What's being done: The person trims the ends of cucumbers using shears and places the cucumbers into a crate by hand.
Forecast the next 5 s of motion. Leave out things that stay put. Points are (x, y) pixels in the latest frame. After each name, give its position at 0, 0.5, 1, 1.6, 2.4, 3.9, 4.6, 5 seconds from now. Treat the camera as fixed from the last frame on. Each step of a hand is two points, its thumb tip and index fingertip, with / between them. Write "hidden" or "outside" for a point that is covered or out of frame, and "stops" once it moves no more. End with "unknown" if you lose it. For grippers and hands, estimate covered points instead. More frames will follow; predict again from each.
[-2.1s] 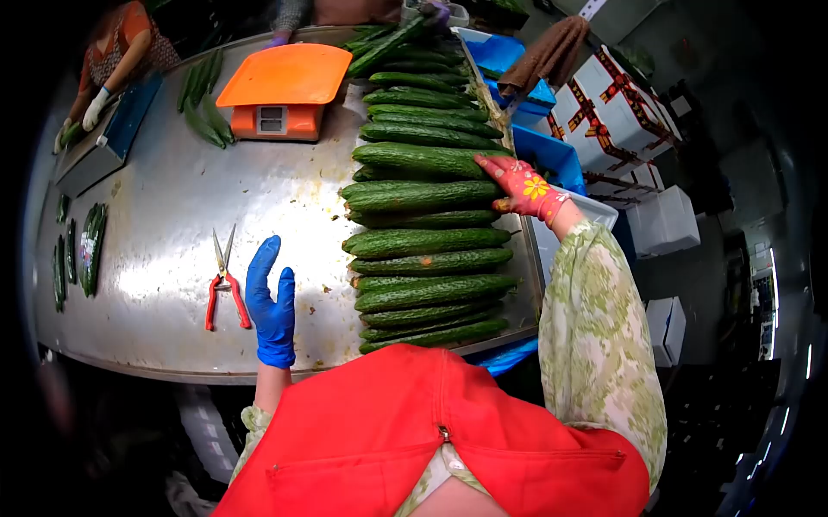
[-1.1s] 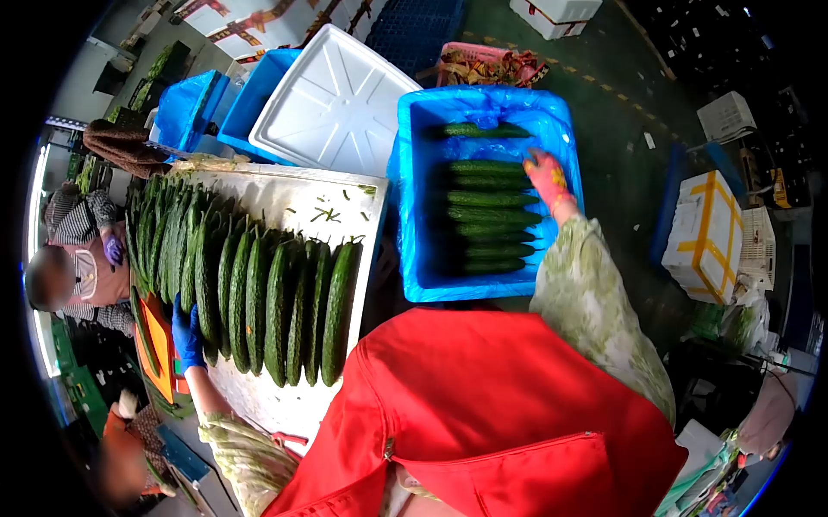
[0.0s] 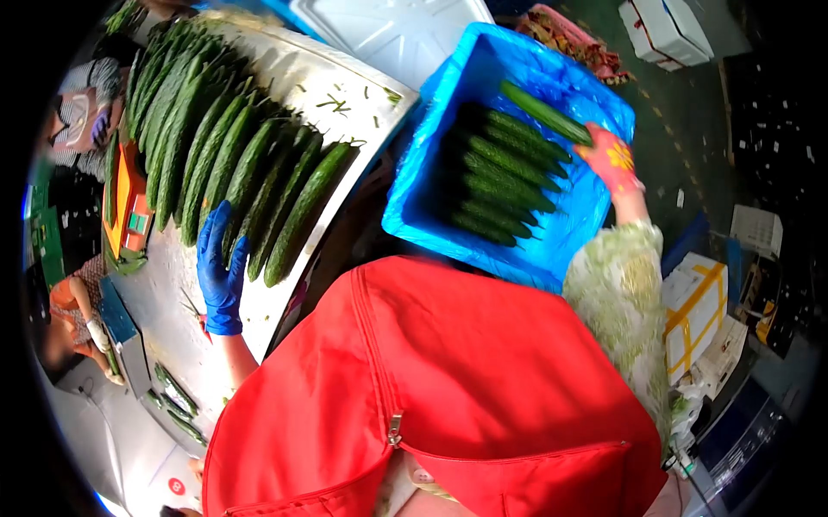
red-handled shears: (199, 317) (199, 317) (199, 317) (206, 320) (171, 226) (228, 91) (232, 88) (216, 85)
long green cucumber: (549, 115) (409, 100) (209, 161) (221, 156) stops
left hand: (243, 240)/(228, 208) (177, 274)/(156, 259) (188, 330)/(176, 329) (219, 318)/(198, 335) (188, 263)/(176, 215) (176, 155)/(166, 132) stops
right hand: (578, 148)/(587, 129) (502, 165)/(475, 80) (200, 142)/(183, 128) (232, 204)/(215, 198) (216, 291)/(194, 226) (240, 124)/(244, 99) (242, 115)/(251, 105) (230, 108)/(240, 107)

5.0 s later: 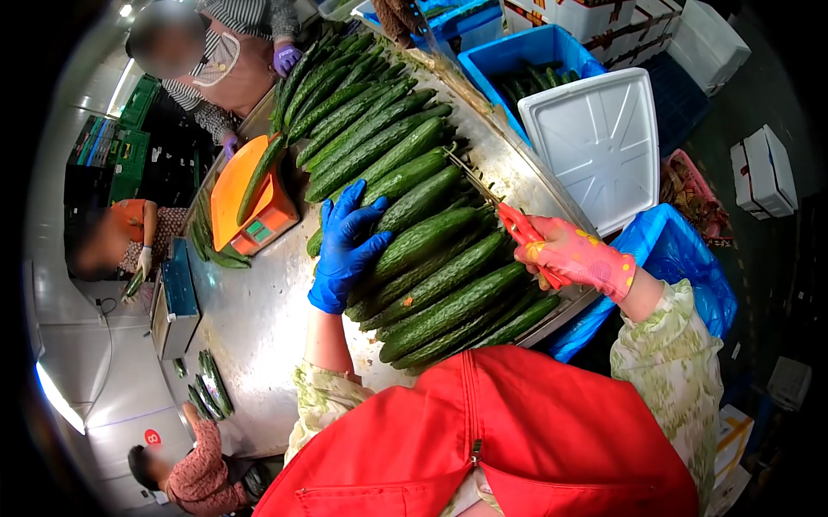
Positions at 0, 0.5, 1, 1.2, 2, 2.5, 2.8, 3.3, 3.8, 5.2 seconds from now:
red-handled shears: (505, 212) (530, 240) (521, 236) (513, 231) (540, 235) (528, 223) (538, 235) (528, 272) (557, 269) (567, 281)
left hand: (391, 239)/(385, 204) (390, 238)/(382, 209) (387, 238)/(380, 211) (388, 239)/(380, 210) (388, 238)/(381, 211) (389, 238)/(380, 209) (390, 240)/(377, 205) (414, 266)/(406, 223) (418, 264)/(405, 221) (436, 297)/(436, 258)
right hand: (520, 255)/(517, 248) (545, 276)/(540, 283) (531, 277)/(533, 277) (520, 270)/(522, 269) (555, 272)/(559, 275) (548, 259)/(556, 264) (555, 276)/(551, 274) (543, 317)/(539, 313) (572, 308)/(572, 309) (582, 318)/(578, 318)

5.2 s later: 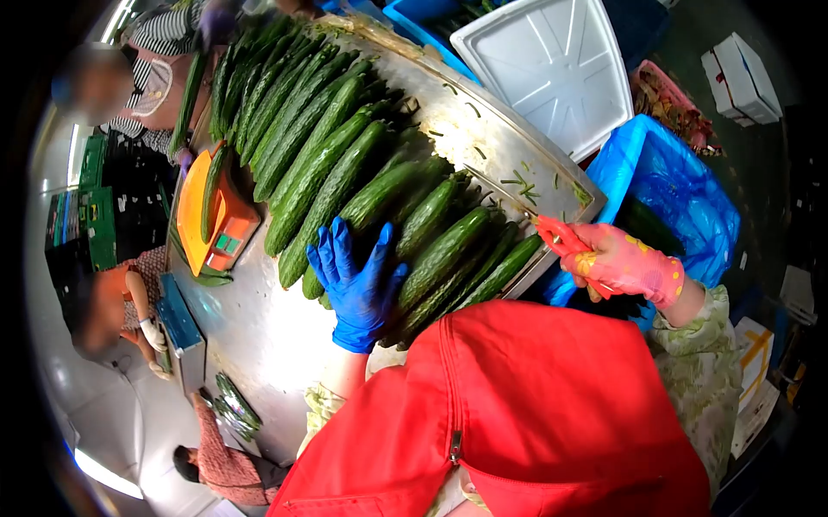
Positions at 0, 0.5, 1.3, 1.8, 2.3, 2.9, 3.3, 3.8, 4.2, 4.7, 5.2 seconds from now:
red-handled shears: (538, 221) (527, 221) (514, 196) (506, 188) (507, 194) (488, 160) (547, 203) (530, 211) (520, 211) (519, 209) (542, 221)
left hand: (399, 267)/(385, 228) (396, 270)/(388, 243) (388, 283)/(377, 258) (394, 284)/(385, 259) (395, 290)/(384, 262) (392, 292)/(370, 257) (394, 278)/(384, 253) (431, 299)/(412, 262) stops
right hand: (564, 263)/(560, 262) (558, 266)/(560, 267) (555, 223)/(545, 214) (551, 212)/(521, 190) (541, 210)/(505, 192) (521, 184)/(492, 154) (581, 229)/(554, 203) (567, 240)/(574, 246) (558, 237)/(533, 215) (558, 230)/(539, 224) (584, 240)/(550, 221)

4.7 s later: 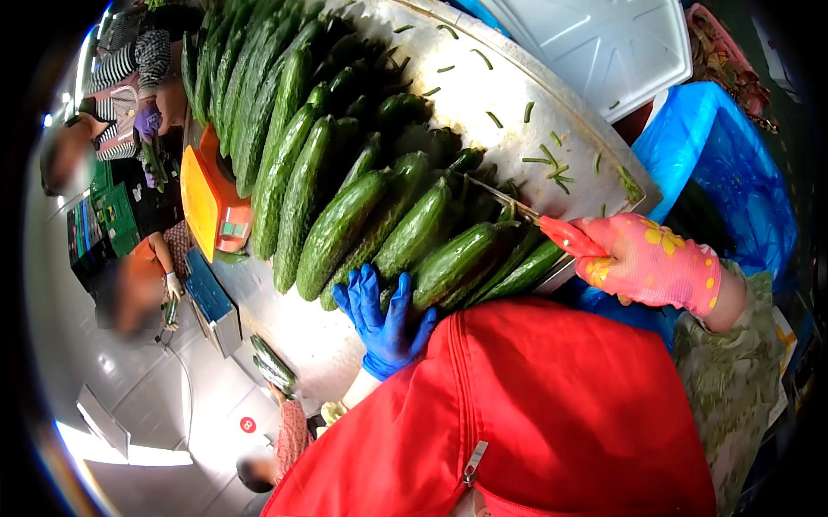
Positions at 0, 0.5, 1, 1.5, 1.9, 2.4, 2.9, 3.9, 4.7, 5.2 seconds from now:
red-handled shears: (541, 222) (569, 252) (600, 285) (558, 330) (578, 311) (593, 270) (576, 250) (555, 247) (549, 217) (534, 213)
right hand: (589, 268)/(566, 242) (620, 293)/(580, 249) (619, 358)/(603, 298) (563, 392)/(560, 337) (582, 372)/(575, 330) (632, 335)/(618, 284) (625, 317)/(641, 295) (595, 309)/(618, 297) (599, 275)/(632, 282) (570, 251)/(601, 267)

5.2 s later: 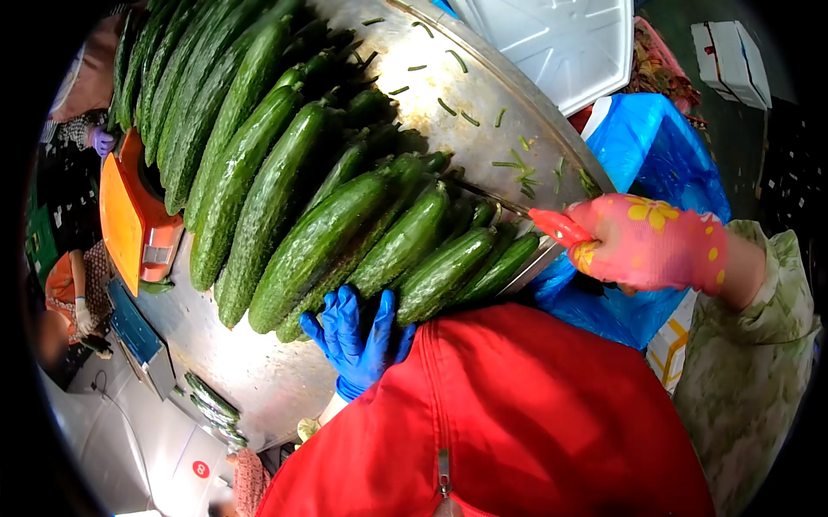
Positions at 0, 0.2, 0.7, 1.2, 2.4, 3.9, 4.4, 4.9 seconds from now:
red-handled shears: (533, 216) (556, 234) (563, 301) (570, 305) (583, 298) (616, 272) (598, 306) (602, 300)
left hand: (408, 321)/(386, 292) (409, 323)/(385, 291) (404, 325)/(387, 299) (405, 328)/(385, 301) (406, 327)/(384, 300) (406, 326)/(386, 298) (405, 324)/(403, 304) (410, 319)/(358, 309)
right hand: (575, 250)/(598, 261) (590, 286)/(596, 286) (582, 345)/(575, 305) (591, 343)/(583, 304) (596, 337)/(593, 336) (619, 313)/(612, 305) (590, 348)/(580, 314) (596, 339)/(594, 303)

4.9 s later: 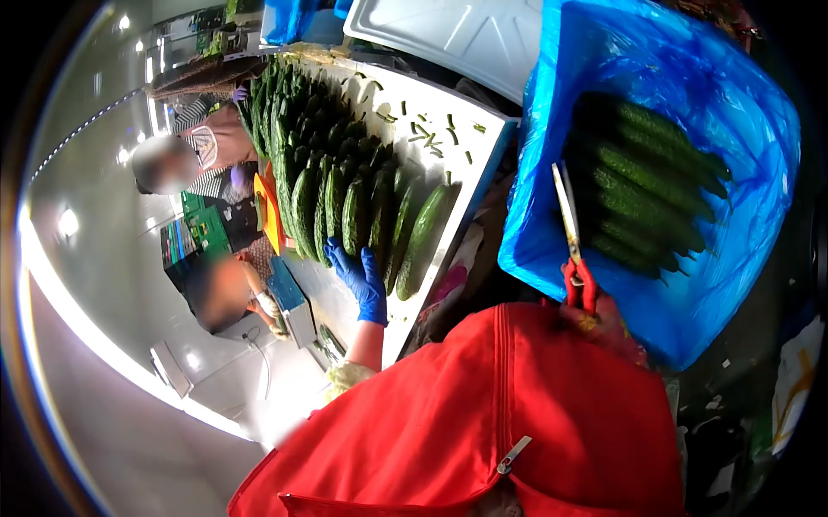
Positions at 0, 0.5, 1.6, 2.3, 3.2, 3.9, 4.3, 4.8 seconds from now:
red-handled shears: (576, 262) (447, 190) (431, 180) (445, 138) (494, 200) (427, 145) (339, 265) (301, 300)
right hand: (561, 311)/(566, 265) (461, 223)/(491, 230) (461, 212)/(491, 203) (452, 180)/(466, 189) (503, 233)/(505, 234) (431, 168)/(458, 173) (350, 308)/(351, 268) (315, 328)/(307, 298)

